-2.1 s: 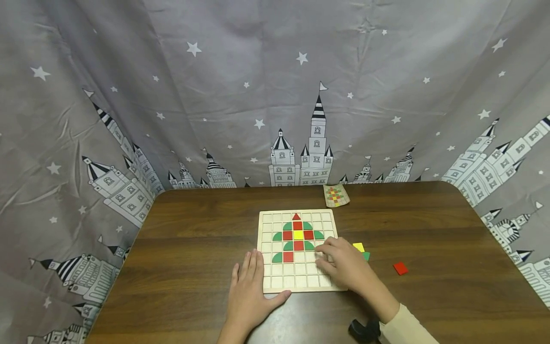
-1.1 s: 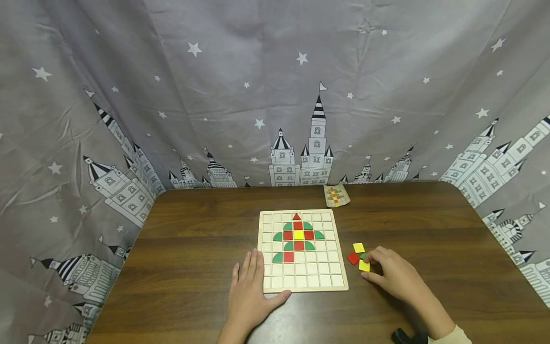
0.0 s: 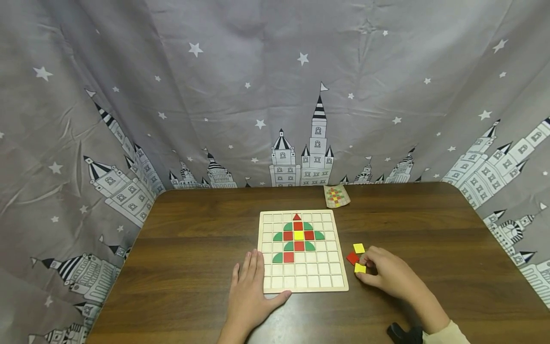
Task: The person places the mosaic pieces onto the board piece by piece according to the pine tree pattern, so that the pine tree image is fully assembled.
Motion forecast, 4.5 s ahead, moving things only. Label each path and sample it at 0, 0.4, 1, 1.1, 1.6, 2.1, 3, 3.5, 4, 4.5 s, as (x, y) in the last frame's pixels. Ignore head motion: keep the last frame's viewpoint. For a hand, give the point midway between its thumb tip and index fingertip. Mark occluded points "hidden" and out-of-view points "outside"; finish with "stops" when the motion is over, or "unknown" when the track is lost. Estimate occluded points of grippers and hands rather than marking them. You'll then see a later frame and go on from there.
yellow square tile: (360, 269) (321, 262) (299, 257) stops
red square tile: (353, 258) (353, 258) (353, 258) (353, 258) (353, 258) (353, 258) (353, 259) (353, 257) (323, 255) (312, 258)
right hand: (348, 271) (311, 265) (288, 260) (288, 260) (289, 259) (291, 264) (342, 251) (338, 257) (310, 257) (298, 260)

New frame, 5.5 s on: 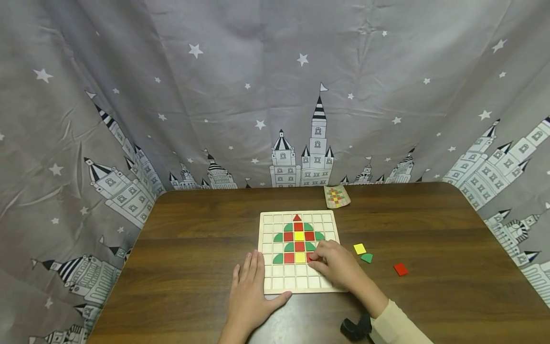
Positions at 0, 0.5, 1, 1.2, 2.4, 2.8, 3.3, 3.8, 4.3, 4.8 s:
green quarter-circle tile: (367, 258) (368, 259) (369, 261) (370, 262) (367, 261) (338, 257) (323, 258) stops
right hand: (299, 262) (331, 258) (357, 261) (356, 261) (351, 262) (324, 258) (308, 259) (308, 258) (309, 259) (325, 259)

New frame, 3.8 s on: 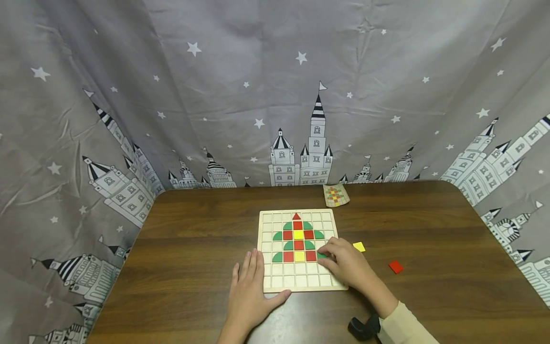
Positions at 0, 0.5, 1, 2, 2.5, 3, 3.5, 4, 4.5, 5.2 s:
red square tile: (395, 267) (395, 267) (395, 267) (395, 268) (386, 264) (377, 263) (328, 261) (301, 267) stops
right hand: (307, 257) (307, 258) (323, 258) (379, 267) (371, 265) (362, 262) (314, 262) (288, 268) stops

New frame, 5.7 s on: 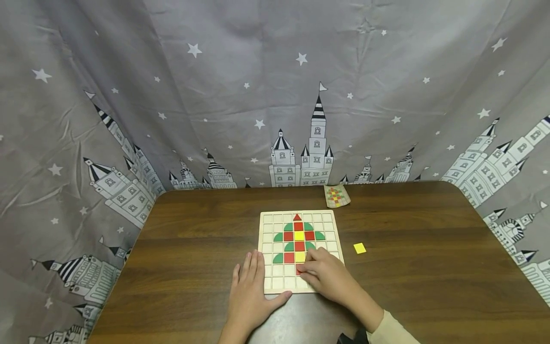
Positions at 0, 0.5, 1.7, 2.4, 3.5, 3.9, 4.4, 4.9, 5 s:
yellow square tile: (359, 248) hidden (355, 253) (302, 281) stops
right hand: (288, 270) (330, 249) (342, 257) (292, 282) stops

